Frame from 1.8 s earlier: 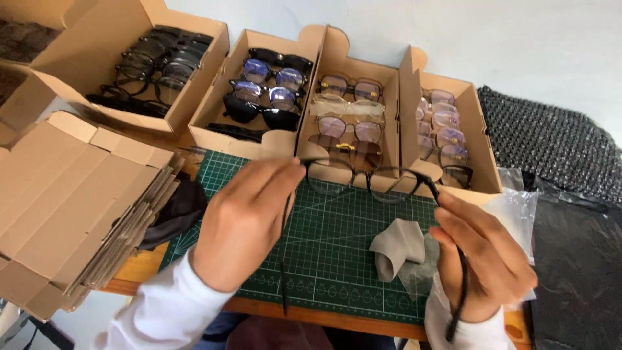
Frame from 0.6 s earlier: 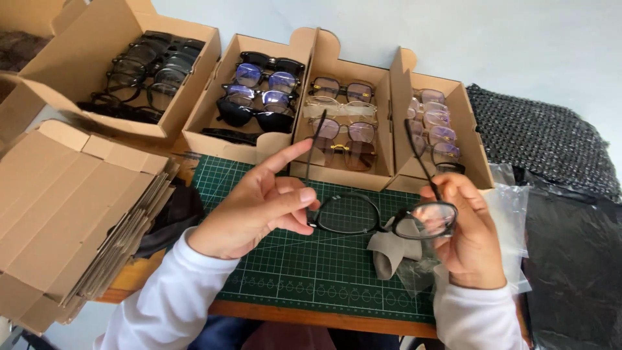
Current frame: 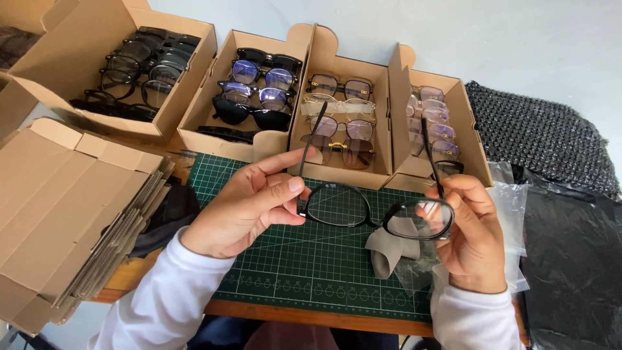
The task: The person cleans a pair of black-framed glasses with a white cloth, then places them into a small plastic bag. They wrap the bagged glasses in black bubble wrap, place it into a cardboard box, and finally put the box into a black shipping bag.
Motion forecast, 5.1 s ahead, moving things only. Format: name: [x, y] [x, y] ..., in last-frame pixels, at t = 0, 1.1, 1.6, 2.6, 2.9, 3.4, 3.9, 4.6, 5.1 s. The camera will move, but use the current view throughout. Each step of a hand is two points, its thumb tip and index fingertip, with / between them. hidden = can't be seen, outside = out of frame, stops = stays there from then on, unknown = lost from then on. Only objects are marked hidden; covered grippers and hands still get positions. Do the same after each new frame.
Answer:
black-framed glasses: [377, 214] [354, 141] [360, 171] [375, 233] [365, 246] [356, 174] [359, 172] [353, 201] [350, 220]
left hand: [299, 189]/[312, 151] [328, 214]/[327, 208] [346, 229]/[327, 175] [287, 185]/[299, 151] [294, 195]/[303, 152] [290, 188]/[282, 192] [289, 182]/[282, 188] [315, 204]/[309, 177] [323, 223]/[338, 203]
right hand: [450, 199]/[446, 185] [391, 214]/[419, 215] [393, 231]/[388, 226] [451, 190]/[433, 196] [455, 204]/[434, 201] [451, 205]/[443, 194] [448, 214]/[442, 200] [343, 231]/[375, 191] [349, 222]/[358, 208]

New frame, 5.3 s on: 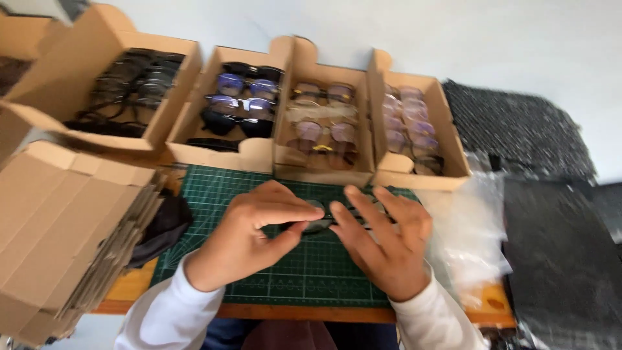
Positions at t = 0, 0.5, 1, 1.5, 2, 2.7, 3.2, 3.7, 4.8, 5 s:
black-framed glasses: [332, 219] [391, 245] [545, 284] [553, 285] [408, 179] [351, 194] [334, 208] [355, 201] [347, 246] [395, 246]
small clear plastic bag: hidden hidden [468, 243] [514, 203] [295, 211] [290, 200] [312, 213] [317, 229] [348, 241] [398, 240]
left hand: [306, 225]/[324, 209] [359, 224]/[377, 196] [455, 256]/[459, 260] [509, 167]/[539, 153] [320, 183]/[327, 166] [300, 201]/[301, 177] [316, 221]/[327, 186] [330, 220]/[347, 188] [356, 206]/[368, 201] [408, 195]/[414, 182]
right hand: [328, 228]/[334, 209] [403, 258]/[418, 237] [552, 296]/[563, 282] [562, 302]/[574, 282] [416, 198]/[433, 159] [365, 208]/[371, 177] [336, 229]/[342, 192] [407, 181]/[409, 177] [382, 214]/[395, 199] [396, 249]/[445, 203]

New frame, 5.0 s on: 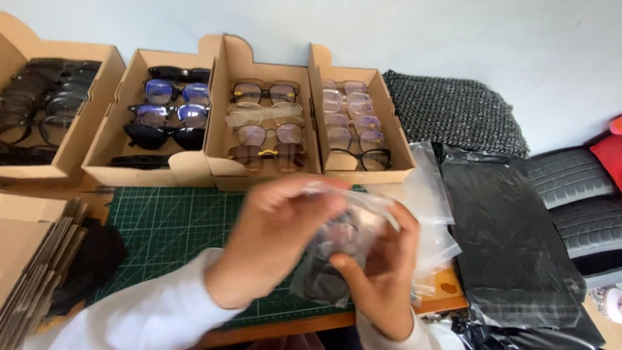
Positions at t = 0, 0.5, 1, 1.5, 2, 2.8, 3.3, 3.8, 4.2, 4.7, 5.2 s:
black-framed glasses: [335, 255] [421, 257] [419, 243] [415, 242] [417, 240] [432, 250] [329, 284] [273, 311] [266, 313] stops
small clear plastic bag: [338, 248] [418, 259] [421, 245] [419, 242] [421, 241] [435, 251] [330, 283] [273, 311] [266, 313] stops
black bubble wrap sheet: [455, 114] [455, 114] [463, 113] [466, 115] [467, 115] [347, 137] [302, 190] [291, 207] [296, 208] [288, 210] [286, 224]
left hand: [341, 202]/[348, 185] [454, 212]/[455, 168] [416, 133]/[425, 142] [442, 135]/[446, 128] [434, 122]/[444, 127] [280, 178]/[302, 141] [266, 320]/[244, 253] outside/[229, 279] [214, 340]/[239, 297] outside/[240, 312] [224, 345]/[239, 304]
right hand: [339, 257]/[385, 201] [419, 262]/[441, 236] [441, 245]/[457, 233] [438, 238]/[455, 230] [441, 236]/[459, 228] [476, 250]/[510, 211] [364, 279]/[381, 263] [306, 301]/[320, 281] [295, 323]/[315, 304] [304, 326]/[309, 302] [310, 335]/[303, 304]

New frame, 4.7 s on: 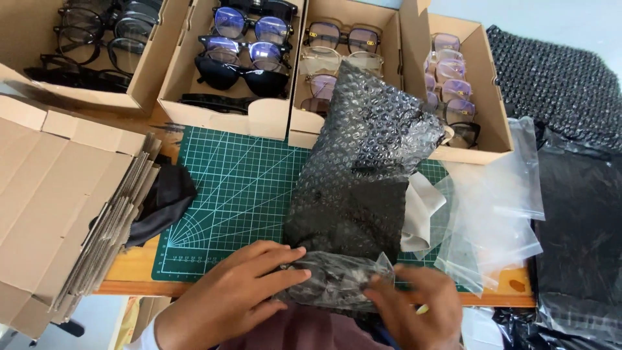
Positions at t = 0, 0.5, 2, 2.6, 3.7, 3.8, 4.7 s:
black bubble wrap sheet: [358, 175] [355, 189] [347, 221] [343, 227] [320, 236] [317, 234] [275, 249]
left hand: [283, 304]/[311, 271] [291, 298]/[312, 264] [318, 294]/[330, 254] [317, 247]/[302, 228] [286, 250]/[278, 224] [285, 238]/[270, 219] [248, 263]/[231, 226]
right hand: [366, 295]/[378, 274] [380, 307]/[375, 276] [387, 293]/[384, 256] [381, 267]/[391, 248] [364, 248]/[367, 235] [360, 241]/[367, 229] [301, 242]/[302, 228]

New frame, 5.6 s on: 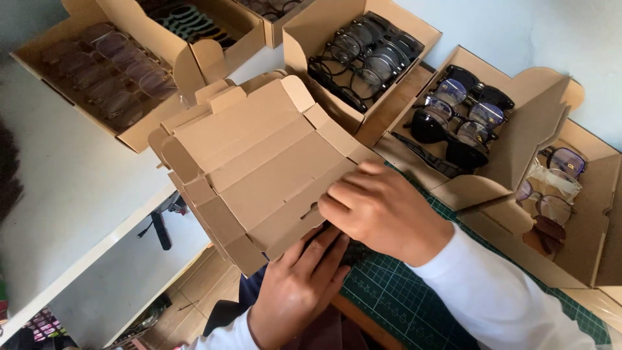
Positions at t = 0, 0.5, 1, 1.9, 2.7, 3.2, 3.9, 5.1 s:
black bubble wrap sheet: [354, 253] [351, 243] [347, 233] stops
small folding cardboard box: [267, 170] [317, 170] [442, 313] [417, 320] [409, 329] [410, 331] [423, 324] [448, 314]
left hand: [348, 263]/[344, 239] [345, 295]/[340, 259] outside/[420, 290] [405, 338]/[437, 323] outside/[427, 342] outside/[429, 336] outside/[463, 319] outside
right hand: [334, 193]/[332, 207] [423, 272]/[423, 258] outside outside outside outside outside outside/[479, 339]

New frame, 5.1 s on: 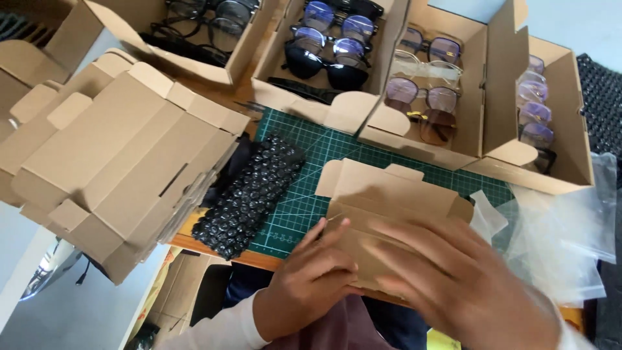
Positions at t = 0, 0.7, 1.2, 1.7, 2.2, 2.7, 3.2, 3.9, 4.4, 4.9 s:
black bubble wrap sheet: [249, 197] [255, 221] [398, 218] [372, 259] [393, 260] [385, 265] [387, 261] [372, 262] hidden hidden
small folding cardboard box: [389, 228] [378, 254] [384, 247] [388, 236] [394, 242] [390, 244] [394, 255] [393, 260] stops
left hand: [357, 282]/[352, 279] [356, 282]/[342, 283] [352, 271]/[347, 273] [355, 275]/[351, 283] [366, 295]/[360, 231] [367, 300]/[356, 235] [363, 291]/[356, 238] [359, 281]/[339, 222] [362, 283]/[344, 244] [360, 285]/[343, 253]
right hand: [375, 288]/[371, 243] [290, 189]/[265, 187] [440, 248]/[428, 199] [400, 258]/[398, 255] [453, 248]/[472, 240] [446, 259]/[443, 255] [444, 264]/[486, 258] [452, 297]/[471, 274] [406, 294]/[417, 280] [388, 301]/[398, 286]

